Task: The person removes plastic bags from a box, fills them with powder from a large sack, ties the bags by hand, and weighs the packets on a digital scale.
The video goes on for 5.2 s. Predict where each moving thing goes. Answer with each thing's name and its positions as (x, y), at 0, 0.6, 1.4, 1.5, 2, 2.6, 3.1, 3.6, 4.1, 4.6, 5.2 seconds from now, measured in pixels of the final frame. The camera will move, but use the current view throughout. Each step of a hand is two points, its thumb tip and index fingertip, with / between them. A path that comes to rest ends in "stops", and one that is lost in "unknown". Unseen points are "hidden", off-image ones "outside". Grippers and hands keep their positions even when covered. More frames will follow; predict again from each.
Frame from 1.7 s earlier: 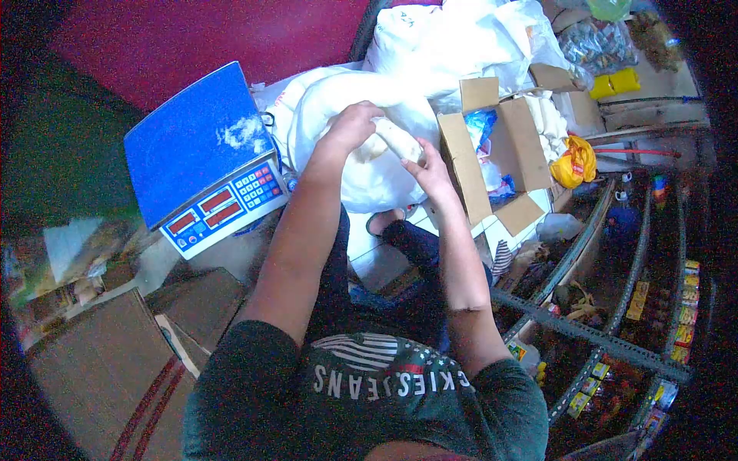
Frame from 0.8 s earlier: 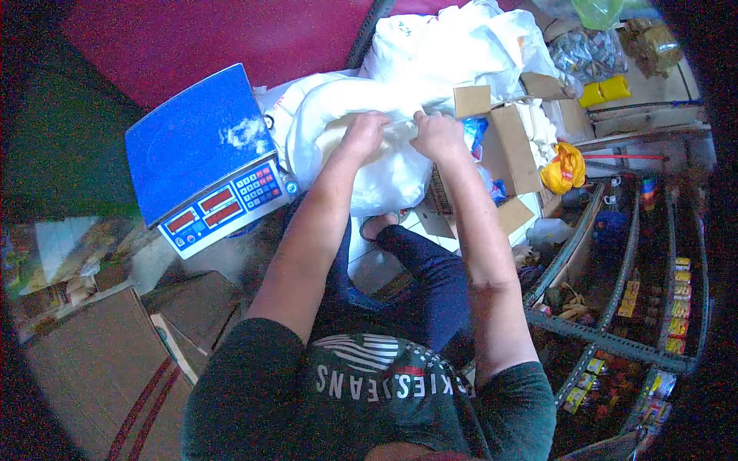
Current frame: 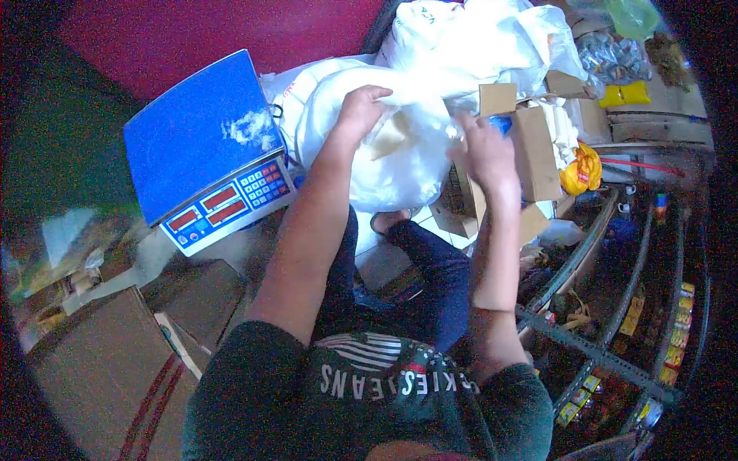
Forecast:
clear bottle scoop with yellow cap: (450, 131) (363, 158) (401, 142) (412, 133) (416, 113) (415, 106) (453, 185) (471, 244) (459, 226) (454, 226) (451, 225)
plastic packet of white powder: (384, 127) (379, 125) (373, 122) (378, 124) (386, 136) (386, 135) (374, 128) (274, 84) (187, 132) (171, 150) (185, 149)
left hand: (381, 107)/(390, 94) (372, 89)/(383, 71) (367, 98)/(379, 87) (370, 102)/(380, 90) (386, 111)/(397, 97) (385, 109)/(395, 95) (371, 106)/(383, 88) (240, 39)/outside (186, 108)/(198, 86) (241, 122)/(252, 99) (380, 262)/(381, 233)
right hand: (448, 154)/(456, 120) (363, 157)/(361, 139) (407, 164)/(418, 141) (415, 158)/(429, 135) (434, 128)/(437, 103) (440, 118)/(437, 93) (446, 202)/(462, 174) (473, 269)/(480, 247) (458, 264)/(465, 242) (450, 261)/(459, 241) (446, 259)/(454, 239)

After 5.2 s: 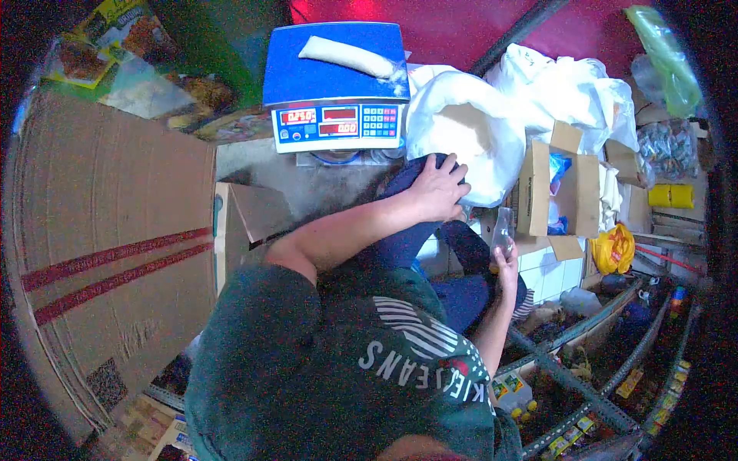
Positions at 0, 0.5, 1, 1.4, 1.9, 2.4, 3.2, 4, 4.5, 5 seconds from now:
clear bottle scoop with yellow cap: (503, 233) (497, 234) (477, 187) (459, 152) stops
plastic packet of white powder: (348, 56) (348, 56) (340, 52) (380, 34) (523, 130) (580, 296) (511, 334) (495, 299) hidden hidden
left hand: (457, 211)/(464, 188) (436, 159)/(444, 143) (400, 67)/(394, 61) (385, 17)/(379, 17) (539, 99)/(533, 92) (601, 260)/(597, 253) (521, 275)/(528, 266) (450, 209)/(456, 204) (453, 210)/(459, 204) (452, 201)/(458, 198)
right hand: (497, 249)/(506, 238) (492, 249)/(503, 237) (476, 173)/(492, 173) (471, 202)/(491, 190) (530, 238)/(540, 220) (591, 292)/(596, 290) (516, 338)/(515, 341) (500, 306)/(501, 306) (553, 311)/(550, 311) (559, 214)/(560, 215)

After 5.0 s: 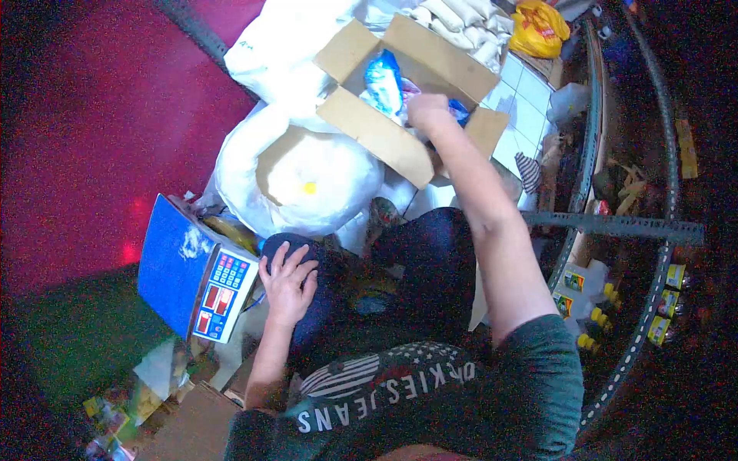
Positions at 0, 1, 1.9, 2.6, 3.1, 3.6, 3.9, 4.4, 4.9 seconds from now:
empty clear plastic bag: (406, 109) (383, 294) (391, 258) (385, 259) (371, 259) (366, 257) (374, 246) (203, 166) (323, 140)
left hand: (313, 274)/(313, 266) (333, 287)/(342, 229) (341, 255)/(346, 252) (349, 253)/(345, 251) (366, 264)/(360, 256) (354, 256)/(348, 248) (358, 266)/(360, 262) (197, 180)/(197, 169) (322, 164)/(321, 155)
right hand: (416, 115)/(420, 110) (432, 295)/(421, 291) (467, 256)/(461, 254) (432, 269)/(445, 250) (367, 245)/(370, 242) (371, 252)/(379, 250) (383, 235)/(387, 223) (317, 175)/(321, 163) (314, 171)/(311, 153)

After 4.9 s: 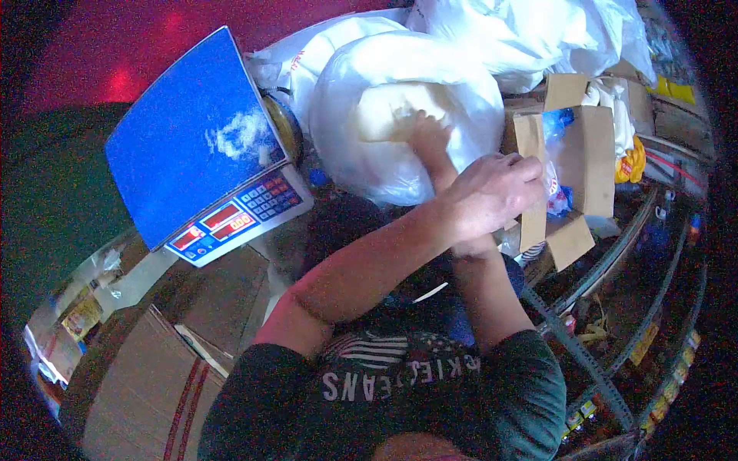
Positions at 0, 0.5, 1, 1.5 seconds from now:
clear bottle scoop with yellow cap: (405, 116) (416, 109) (371, 117) (366, 116)
empty clear plastic bag: (544, 184) (524, 163) (514, 153) (496, 152)
left hand: (522, 198)/(529, 191) (499, 178)/(510, 164) (493, 165)/(501, 152) (475, 138)/(482, 129)
right hand: (415, 128)/(424, 108) (414, 113)/(416, 94) (374, 119)/(368, 104) (362, 134)/(363, 112)

